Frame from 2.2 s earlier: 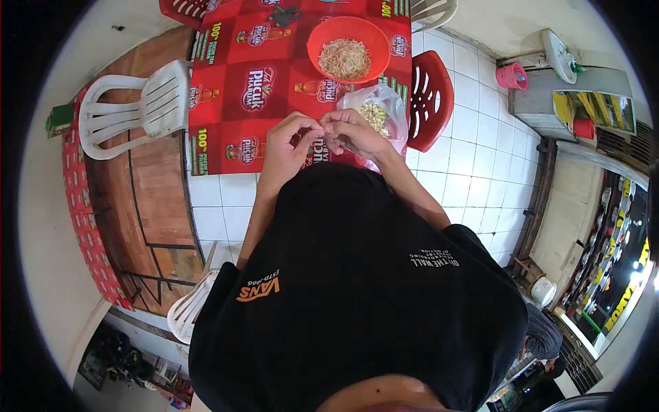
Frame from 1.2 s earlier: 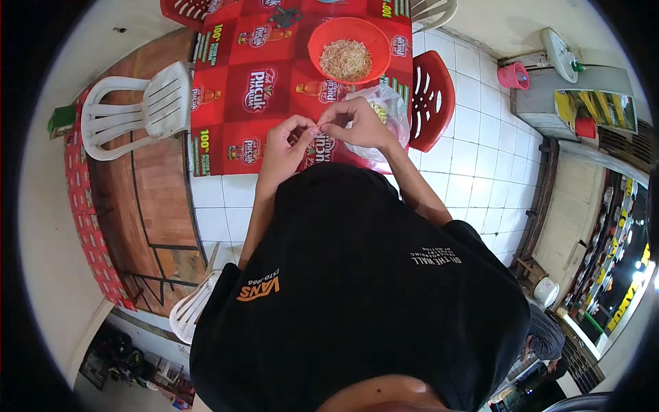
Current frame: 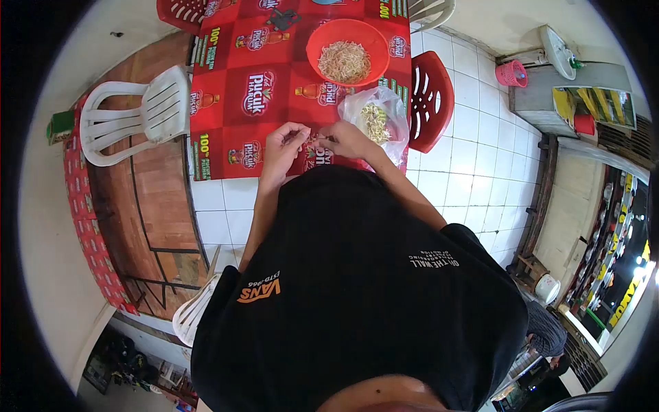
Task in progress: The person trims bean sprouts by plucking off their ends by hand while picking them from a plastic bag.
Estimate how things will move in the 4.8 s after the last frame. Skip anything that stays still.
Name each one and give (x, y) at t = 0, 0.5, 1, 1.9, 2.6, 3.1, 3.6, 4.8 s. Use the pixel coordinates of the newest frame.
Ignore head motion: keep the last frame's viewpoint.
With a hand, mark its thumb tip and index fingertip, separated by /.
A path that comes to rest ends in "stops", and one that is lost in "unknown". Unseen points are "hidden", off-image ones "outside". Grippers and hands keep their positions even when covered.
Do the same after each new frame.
bean sprout: (311, 132) (321, 127) (331, 118) hidden hidden hidden hidden hidden
bean sprout: hidden hidden hidden hidden (380, 128) (338, 129) (313, 136) (311, 145)
left hand: (306, 131)/(309, 131) (316, 126)/(319, 125) (322, 124)/(327, 119) (336, 170)/(340, 163) (313, 164)/(319, 158) (324, 145)/(327, 133) (301, 136)/(303, 134) (309, 145)/(309, 149)
right hand: (319, 140)/(319, 144) (321, 131)/(318, 136) (336, 119)/(335, 123) (375, 134)/(378, 128) (379, 129)/(381, 128) (346, 128)/(346, 125) (319, 143)/(321, 137) (317, 152)/(320, 142)

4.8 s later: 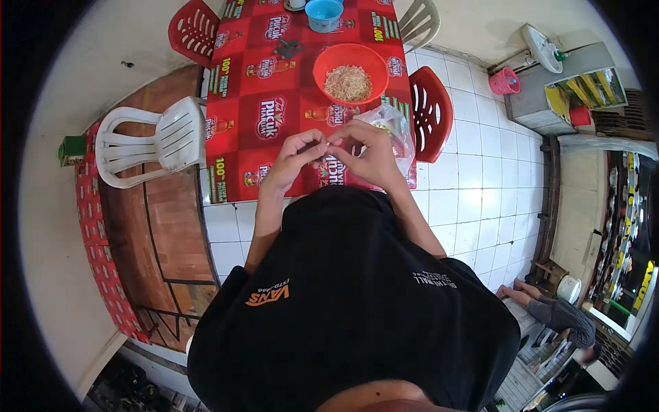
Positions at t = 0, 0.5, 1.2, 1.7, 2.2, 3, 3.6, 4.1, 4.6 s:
bean sprout: (327, 144) (333, 148) (335, 160) (333, 154) (312, 146) (334, 148) (345, 140) (357, 84) hidden
left hand: (326, 145)/(326, 149) (332, 149)/(330, 151) (333, 161)/(331, 161) (330, 155)/(328, 156) (308, 145)/(307, 146) (333, 147)/(331, 145) (341, 141)/(341, 140) (343, 148)/(343, 146) (341, 148)/(341, 147)
right hand: (334, 149)/(336, 140) (340, 150)/(336, 150) (342, 161)/(339, 163) (343, 161)/(345, 167) (330, 157)/(331, 156) (338, 149)/(335, 151) (349, 137)/(346, 141) (360, 85)/(361, 83) (381, 142)/(384, 139)

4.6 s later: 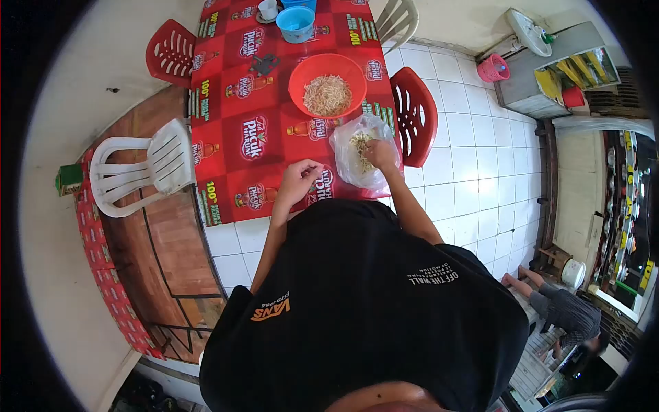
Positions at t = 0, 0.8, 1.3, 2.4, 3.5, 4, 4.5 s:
bean sprout: hidden (350, 144) (316, 149) (312, 156) (306, 167) (339, 100) hidden
left hand: (320, 168)/(321, 167) (322, 165)/(323, 161) (315, 155)/(315, 152) (306, 156)/(309, 160) (303, 168)/(304, 167) stops
right hand: (365, 152)/(368, 148) (352, 144)/(350, 144) (322, 150)/(318, 144) (315, 158)/(313, 161) (311, 169)/(309, 164) (337, 101)/(342, 100) (365, 143)/(369, 141)

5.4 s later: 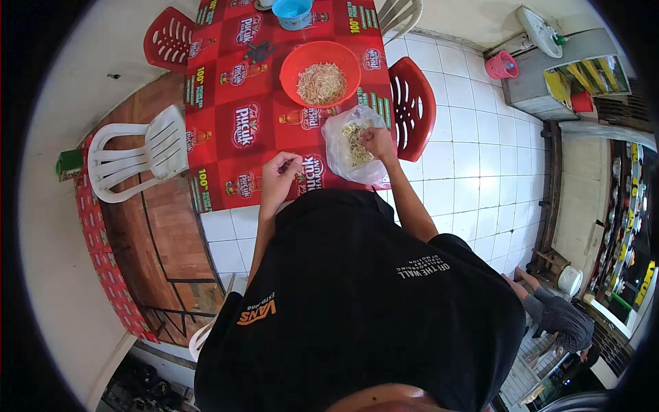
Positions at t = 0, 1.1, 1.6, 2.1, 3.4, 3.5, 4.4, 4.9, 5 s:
bean sprout: hidden (344, 142) (316, 150) (300, 170) (306, 172) (303, 170) (301, 160) (301, 165) (299, 168)
left hand: (299, 159)/(301, 159) (317, 159)/(318, 157) (312, 152)/(314, 151) (292, 170)/(298, 169) (295, 166)/(300, 168) (297, 168)/(302, 164) (298, 160)/(296, 150) (295, 165)/(295, 162) (293, 169)/(293, 166)
right hand: (362, 140)/(364, 136) (345, 142)/(346, 138) (320, 154)/(321, 148) (305, 172)/(304, 169) (315, 175)/(316, 170) (318, 171)/(317, 164) (307, 160)/(307, 161) (304, 164)/(301, 168) (303, 164)/(300, 169)

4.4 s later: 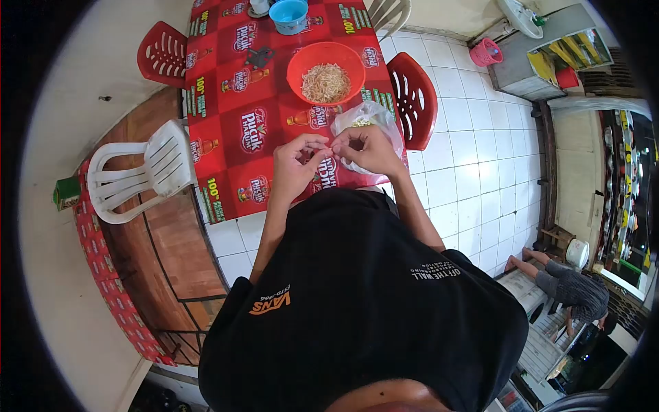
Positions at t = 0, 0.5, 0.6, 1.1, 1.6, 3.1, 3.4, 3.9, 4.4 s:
bean sprout: (331, 149) (330, 154) (328, 158) (282, 171) (292, 175) (329, 140) (334, 139) (313, 154) (312, 158)
left hand: (327, 150)/(325, 140) (325, 155)/(325, 151) (321, 160)/(322, 156) (281, 170)/(279, 168) (292, 177)/(289, 171) (329, 144)/(328, 142) (330, 141)/(329, 140) (309, 153)/(308, 151) (310, 160)/(308, 157)
right hand: (336, 149)/(335, 150) (333, 153)/(330, 158) (332, 154)/(329, 159) (315, 159)/(316, 160) (319, 162)/(317, 159) (333, 137)/(329, 137) (336, 139)/(336, 142) (325, 153)/(321, 147) (315, 158)/(314, 160)

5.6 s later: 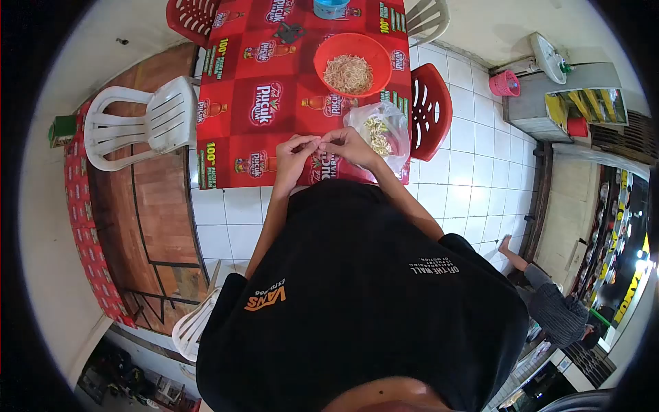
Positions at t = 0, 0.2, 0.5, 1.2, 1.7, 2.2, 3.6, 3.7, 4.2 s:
bean sprout: (320, 142) (322, 138) (354, 86) hidden hidden hidden hidden hidden hidden
bean sprout: hidden hidden hidden hidden hidden (384, 140) (349, 134) (350, 132) (355, 126)
left hand: (316, 143)/(318, 136) (316, 141)/(319, 136) (314, 142)/(317, 139) (325, 137)/(329, 136) (344, 149)/(346, 149) (355, 163)/(357, 163) (349, 141)/(347, 134) (350, 138)/(347, 133) (350, 130)/(352, 124)
right hand: (321, 147)/(319, 148) (324, 143)/(322, 144) (351, 85)/(357, 84) (382, 130)/(386, 127) (383, 138)/(383, 135) (384, 139)/(382, 140) (357, 131)/(352, 129) (356, 132)/(353, 128) (359, 129)/(358, 119)

